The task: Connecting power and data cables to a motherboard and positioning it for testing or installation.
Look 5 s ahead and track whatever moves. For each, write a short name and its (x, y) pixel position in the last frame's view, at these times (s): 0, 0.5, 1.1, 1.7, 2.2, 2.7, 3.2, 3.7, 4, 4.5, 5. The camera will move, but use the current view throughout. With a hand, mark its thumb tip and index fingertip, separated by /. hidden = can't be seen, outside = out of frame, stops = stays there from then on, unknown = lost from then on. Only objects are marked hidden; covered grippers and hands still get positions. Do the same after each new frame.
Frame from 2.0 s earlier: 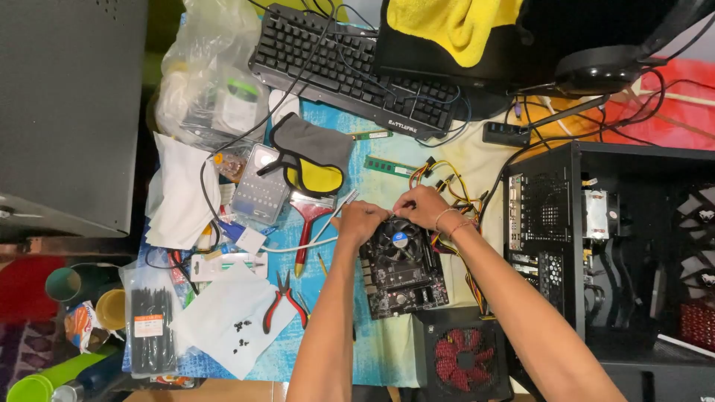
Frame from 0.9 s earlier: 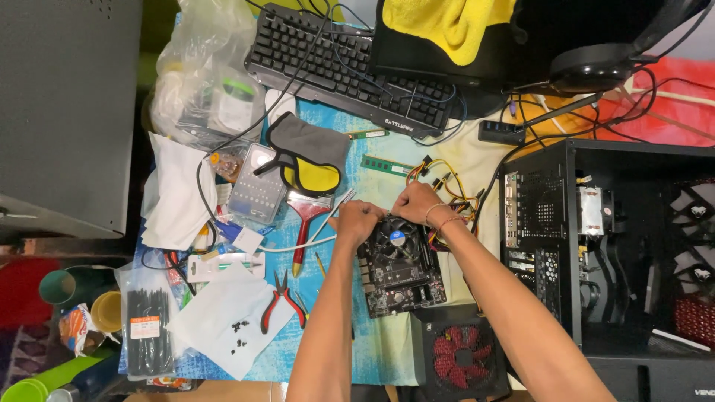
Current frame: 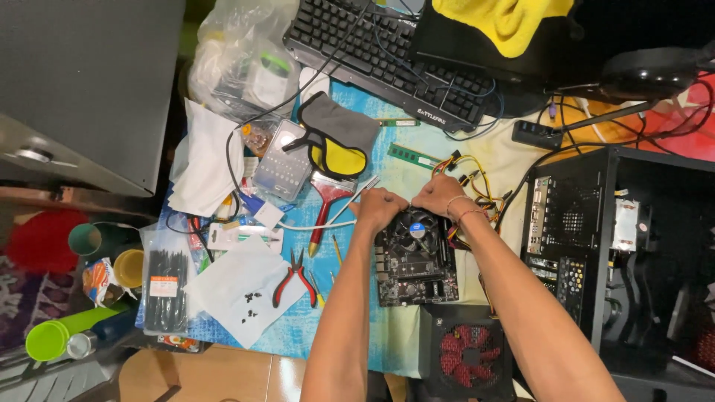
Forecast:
left hand: (402, 204)/(408, 202) (399, 205)/(406, 204) (400, 208)/(407, 206) (402, 206)/(406, 204) (401, 205)/(408, 204) (405, 204)/(410, 202) (391, 215)/(404, 207) (390, 198)/(392, 197) (391, 206)/(395, 199) (402, 208)/(400, 204) (392, 206)/(397, 195)

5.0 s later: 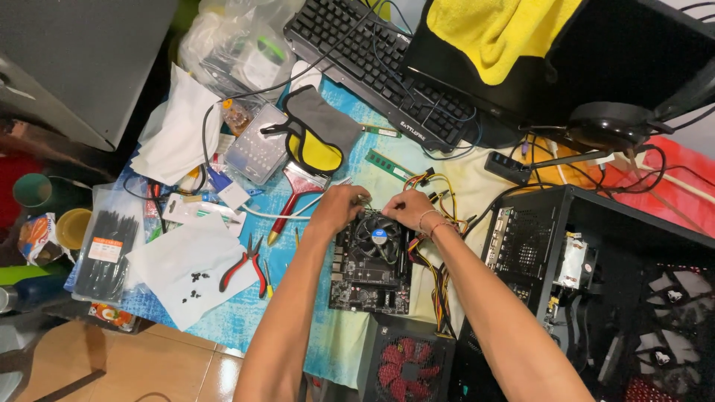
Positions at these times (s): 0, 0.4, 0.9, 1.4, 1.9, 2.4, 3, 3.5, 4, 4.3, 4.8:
left hand: (361, 209)/(368, 200) (359, 211)/(361, 208) (360, 207)/(359, 209) (365, 207)/(366, 205) (359, 192)/(358, 198) (371, 205)/(376, 206) (361, 209)/(362, 211) (350, 217)/(355, 213) (357, 219)/(351, 220) (357, 212)/(358, 211) (366, 207)/(368, 206)
right hand: (386, 211)/(382, 211) (379, 203)/(385, 213) (375, 206)/(386, 214) (377, 196)/(381, 207) (377, 208)/(375, 207) (374, 211)/(375, 208) (373, 208)/(374, 208) (369, 210)/(375, 209) (370, 210)/(375, 209) (374, 206)/(375, 207) (379, 200)/(373, 202)

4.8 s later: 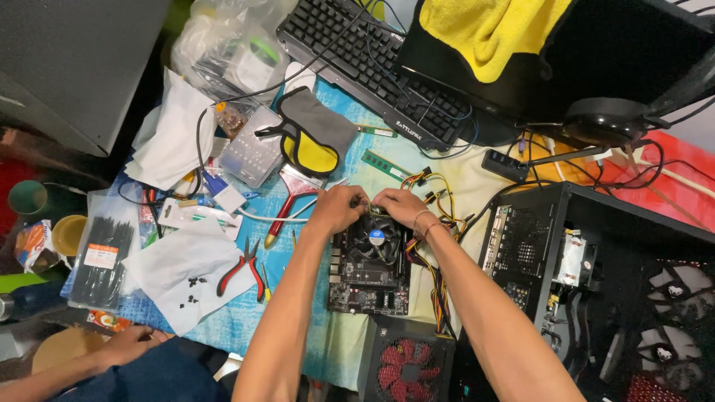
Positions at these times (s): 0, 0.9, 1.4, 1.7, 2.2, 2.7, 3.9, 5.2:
thin CPU fan cable: (371, 207) (371, 208) (372, 205) (371, 202) (372, 202) (364, 209) (349, 214) (354, 213)
left hand: (363, 207)/(365, 207) (363, 204)/(361, 205) (365, 206)/(363, 204) (367, 203)/(364, 201) (366, 210)/(368, 203) (363, 212)/(359, 215) (344, 223)/(345, 228) (348, 222)/(342, 228)
right hand: (376, 200)/(370, 203) (378, 203)/(374, 207) (377, 207)/(374, 208) (377, 199)/(374, 200) (377, 195)/(371, 195) (363, 216)/(363, 210) (350, 217)/(353, 214) (362, 212)/(361, 212)

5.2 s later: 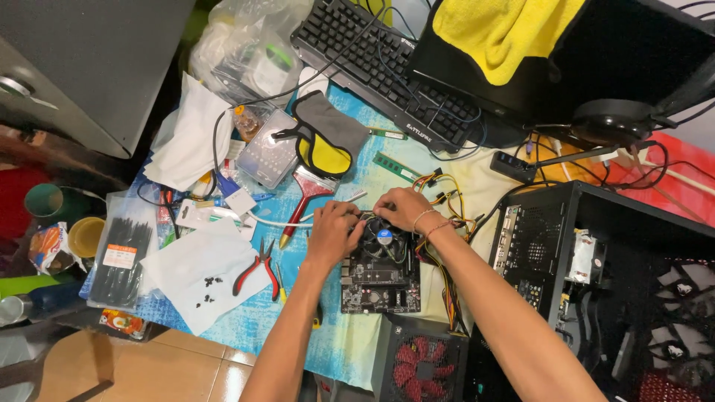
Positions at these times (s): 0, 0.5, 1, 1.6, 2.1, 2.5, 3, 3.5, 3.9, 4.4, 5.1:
black power supply with red fan: (421, 364) (421, 364) (421, 364) (421, 364) (421, 364) (421, 364) (417, 370) (424, 393) stops
yellow-shaft screwdriver with black handle: (316, 313) (316, 313) (316, 313) (316, 313) (316, 313) (316, 313) (316, 313) (316, 313) (316, 313) (310, 292) (477, 389)
left hand: (362, 222)/(357, 229) (361, 222)/(365, 222) (363, 221)/(367, 216) (380, 241)/(367, 219) (378, 263)/(370, 234) (382, 321)/(384, 303) (397, 399)/(391, 342) outside/(384, 379) outside/(353, 369) (332, 334)/(327, 310) (380, 363)/(392, 349)
right hand: (376, 213)/(375, 213) (375, 208)/(373, 213) (394, 197)/(386, 199) (431, 242)/(432, 223) (428, 277)/(423, 275) (439, 320)/(440, 302) (434, 360)/(428, 347) outside/(442, 352) outside/(412, 350) (390, 376)/(389, 340) (453, 376)/(447, 369)

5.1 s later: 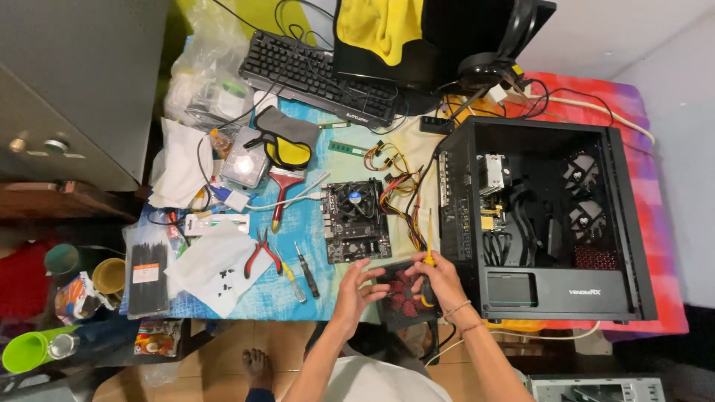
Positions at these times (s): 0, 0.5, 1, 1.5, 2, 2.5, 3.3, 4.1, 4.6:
yellow-shaft screwdriver with black handle: (429, 259) (444, 308) (440, 330) (442, 323) (443, 329) (444, 331) (443, 325) (425, 246) (413, 234)
left hand: (360, 262)/(370, 260) (411, 311)/(405, 287) (412, 330)/(411, 262) (408, 321)/(410, 262) (414, 330)/(411, 262) (420, 331)/(412, 263) (420, 330)/(413, 265) (374, 267)/(368, 266) (366, 269)/(367, 261)
right hand: (416, 262)/(412, 261) (428, 315)/(441, 323) (430, 335)/(435, 337) (434, 331)/(437, 331) (436, 337)/(441, 336) (437, 336)/(442, 337) (435, 327)/(449, 332) (435, 260)/(424, 245) (415, 236)/(417, 228)

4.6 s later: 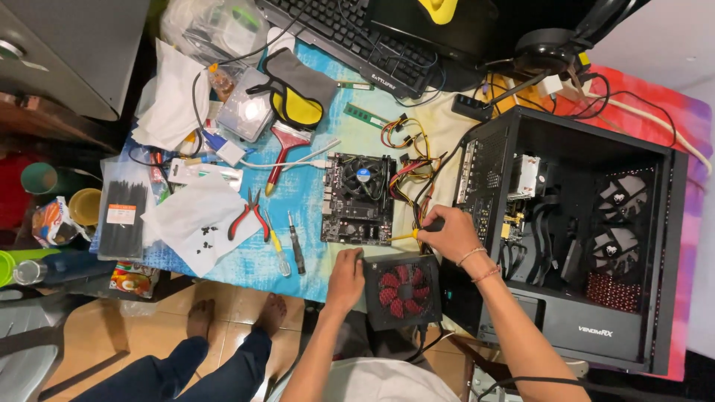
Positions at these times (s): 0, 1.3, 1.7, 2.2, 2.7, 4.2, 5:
yellow-shaft screwdriver with black handle: (418, 232) (416, 231) (415, 231) (406, 240) (404, 242) (406, 243) (409, 243)
right hand: (419, 235)/(424, 227) (413, 238)/(416, 230) (412, 238)/(415, 230) (404, 247)/(408, 242) (403, 251)/(407, 245) (407, 248)/(408, 244) (408, 250)/(414, 244)

